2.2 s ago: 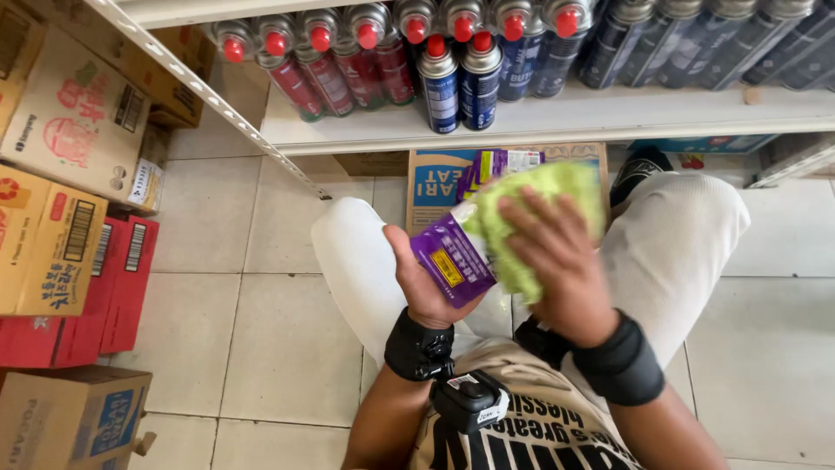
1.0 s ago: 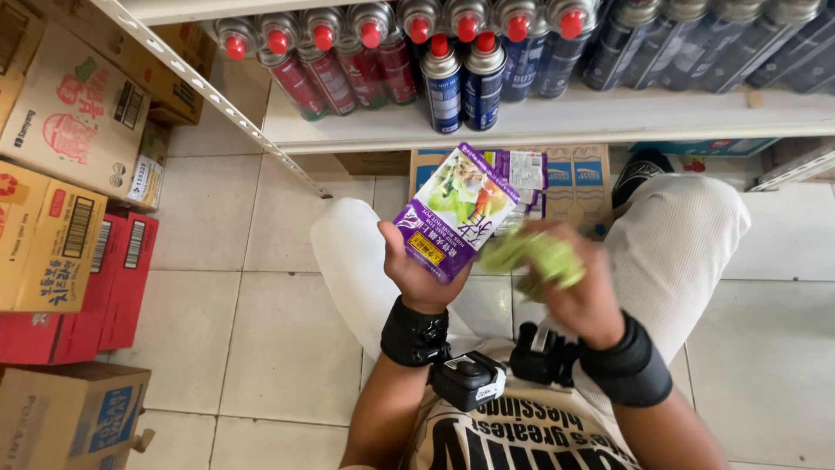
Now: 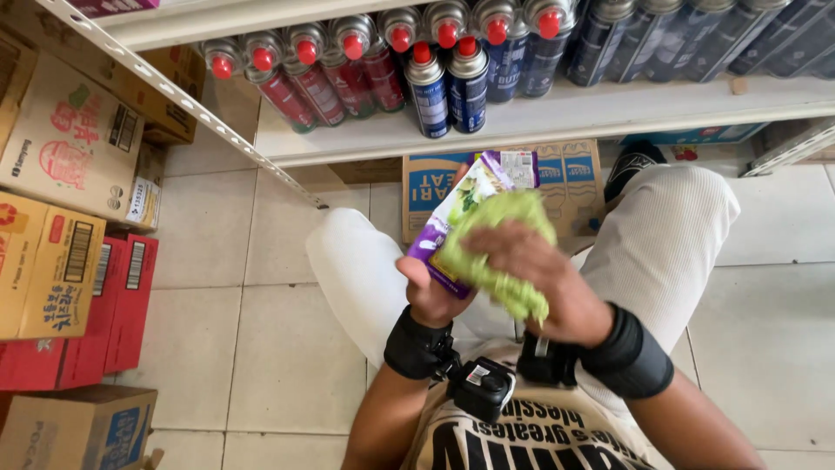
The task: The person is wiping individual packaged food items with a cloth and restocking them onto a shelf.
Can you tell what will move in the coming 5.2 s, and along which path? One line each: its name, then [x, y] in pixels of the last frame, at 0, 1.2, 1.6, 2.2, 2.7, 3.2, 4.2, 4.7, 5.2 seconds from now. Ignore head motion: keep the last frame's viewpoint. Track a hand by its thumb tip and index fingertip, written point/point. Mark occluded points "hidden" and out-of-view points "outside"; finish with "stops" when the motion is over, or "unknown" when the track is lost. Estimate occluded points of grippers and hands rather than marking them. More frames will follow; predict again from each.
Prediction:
green cleaning cloth: [496, 245] [529, 259] [490, 268] [492, 258] [516, 281] [505, 281] [480, 253] [481, 264] [489, 274]
purple soup packet with vegetable picture: [459, 222] [478, 266] [464, 220] [467, 213] [444, 221] [448, 225] [448, 226] [453, 231] [438, 228]
left hand: [396, 270]/[468, 172] [478, 259]/[508, 208] [387, 213]/[469, 165] [416, 206]/[477, 168] [405, 210]/[461, 168] [397, 206]/[456, 172] [370, 228]/[467, 183] [419, 217]/[480, 196] [403, 211]/[452, 178]
right hand: [501, 307]/[480, 273] [513, 256]/[518, 245] [505, 309]/[483, 286] [502, 312]/[468, 263] [520, 293]/[516, 264] [513, 291]/[490, 264] [494, 305]/[450, 255] [501, 317]/[455, 265] [503, 332]/[463, 283]

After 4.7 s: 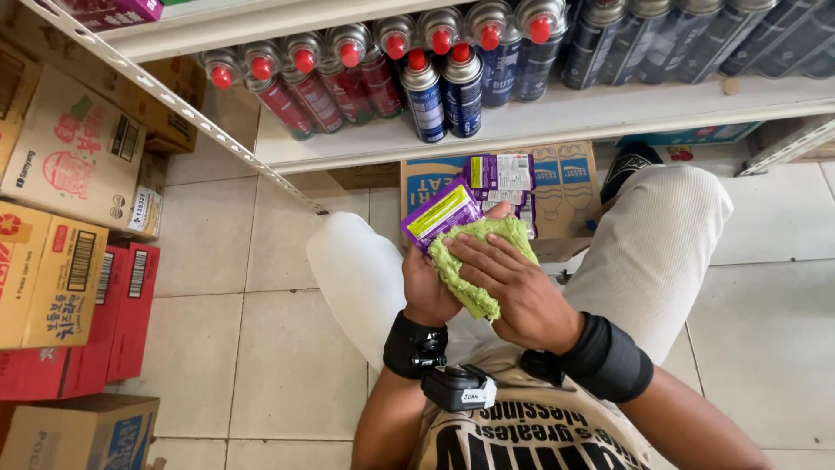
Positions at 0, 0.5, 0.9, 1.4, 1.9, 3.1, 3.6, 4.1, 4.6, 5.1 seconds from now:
green cleaning cloth: [480, 261] [487, 271] [586, 231] [578, 268] [596, 259] [605, 266] [659, 280] [730, 307] [771, 303] [772, 309]
purple soup packet with vegetable picture: [451, 228] [436, 226] [452, 159] hidden hidden outside hidden hidden hidden hidden
purple soup packet with seafood picture: hidden hidden hidden hidden hidden hidden hidden hidden [543, 234] [580, 241]
left hand: [417, 216]/[478, 194] [401, 210]/[450, 176] [444, 143]/[444, 137] unknown
right hand: [500, 314]/[453, 263] [502, 328]/[462, 280] [587, 229]/[593, 197] [572, 258]/[569, 243] [594, 252]/[590, 233] [600, 260]/[599, 243] [734, 269]/[690, 245] [779, 314]/[757, 290] [829, 311]/[802, 285] [827, 316]/[802, 281]

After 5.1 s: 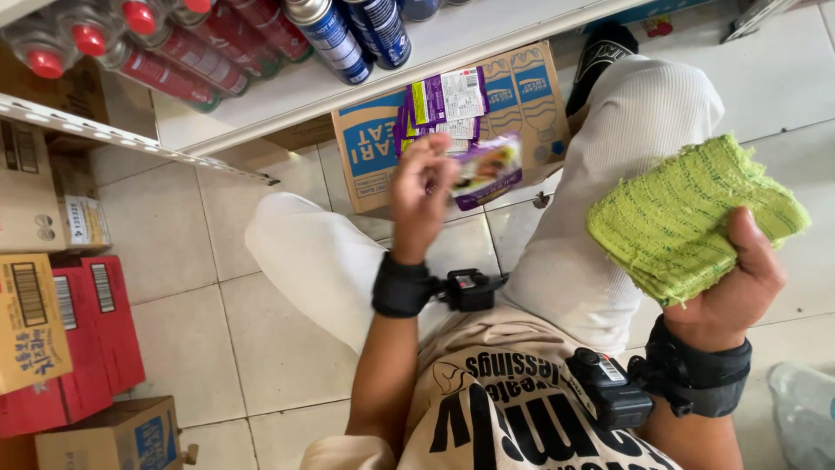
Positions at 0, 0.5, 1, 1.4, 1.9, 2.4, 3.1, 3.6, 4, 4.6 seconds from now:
green cleaning cloth: [691, 217] [515, 234] [308, 263] [335, 297] [320, 303] [377, 264] [371, 238] [362, 225] [359, 238] [377, 248]
purple soup packet with seafood picture: [483, 172] [345, 231] [266, 286] [279, 279] [309, 251] [276, 256] [342, 231] [344, 233] [339, 234] [347, 241]
left hand: [449, 165]/[448, 163] [322, 259]/[303, 222] [220, 316]/[250, 253] [220, 315]/[250, 234] [256, 278]/[284, 206] [210, 286]/[236, 210] [284, 255]/[333, 214] [294, 259]/[338, 208] [295, 259]/[340, 206] [291, 281]/[336, 218]
right hand: [748, 217]/[726, 178] [517, 251]/[517, 183] [348, 304]/[294, 296] [345, 301]/[311, 295] [343, 345]/[304, 334] [355, 288]/[344, 275] [393, 291]/[364, 245] [384, 287]/[337, 244] [384, 304]/[336, 257] [402, 299]/[368, 249]

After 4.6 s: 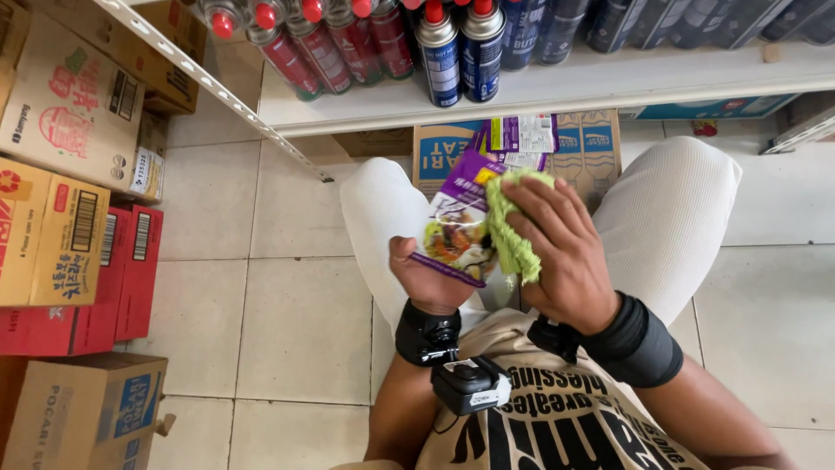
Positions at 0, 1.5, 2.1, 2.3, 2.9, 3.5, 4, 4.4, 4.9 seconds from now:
green cleaning cloth: [514, 219] [521, 223] [483, 253] [538, 233] [487, 163] [523, 169] [565, 204] [475, 251] [543, 147]
purple soup packet with seafood picture: [467, 219] [453, 211] [455, 197] [445, 209] [474, 224] [490, 228] [527, 216] [482, 188] [479, 220]
left hand: [408, 244]/[460, 199] [399, 233]/[446, 186] [404, 226]/[454, 194] [397, 227]/[437, 188] [432, 243]/[474, 201] [456, 260]/[487, 192] [542, 289]/[530, 197] [424, 201]/[480, 182] [437, 229]/[477, 191]
right hand: [522, 271]/[508, 217] [508, 267]/[484, 234] [499, 290]/[463, 251] [531, 261]/[507, 229] [476, 205]/[461, 158] [504, 202]/[499, 161] [541, 197]/[540, 182] [487, 293]/[471, 256] [526, 163]/[518, 145]

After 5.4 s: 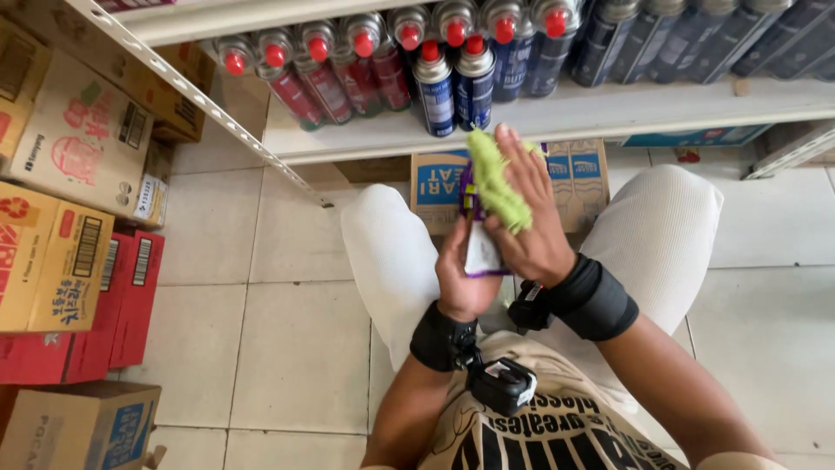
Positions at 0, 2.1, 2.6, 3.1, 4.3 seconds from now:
green cleaning cloth: [496, 183] [599, 217] [785, 251] [789, 266] [507, 227]
purple soup packet with pork and greens picture: [514, 159] [514, 159] [514, 159] [615, 143] [600, 182]
right hand: [486, 224]/[483, 164] [603, 214]/[612, 197] outside/[819, 222] outside/[814, 246] [498, 276]/[490, 232]

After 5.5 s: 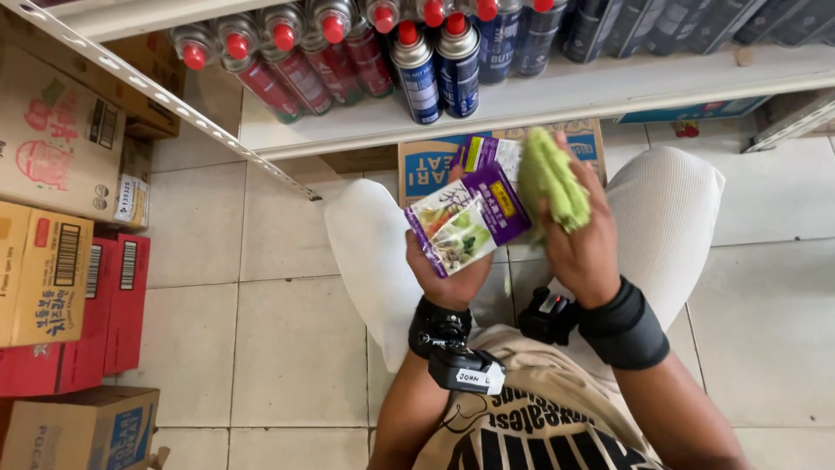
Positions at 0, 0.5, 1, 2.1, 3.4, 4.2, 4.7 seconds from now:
green cleaning cloth: [553, 183] [536, 183] [513, 185] [454, 251] [512, 184] [573, 219] [575, 216]
purple soup packet with pork and greens picture: [467, 218] [472, 224] [478, 227] [453, 190] [464, 222] [499, 206] [440, 209]
left hand: [410, 218]/[453, 170] [420, 223]/[461, 197] [449, 215]/[482, 190] [400, 207]/[452, 178] [413, 225]/[469, 194] [440, 203]/[456, 173] [399, 194]/[463, 159]
right hand: [531, 210]/[536, 176] [524, 217]/[521, 179] [492, 242]/[483, 194] [472, 300]/[440, 258] [494, 235]/[487, 184] [546, 208]/[546, 190] [585, 217]/[584, 201]

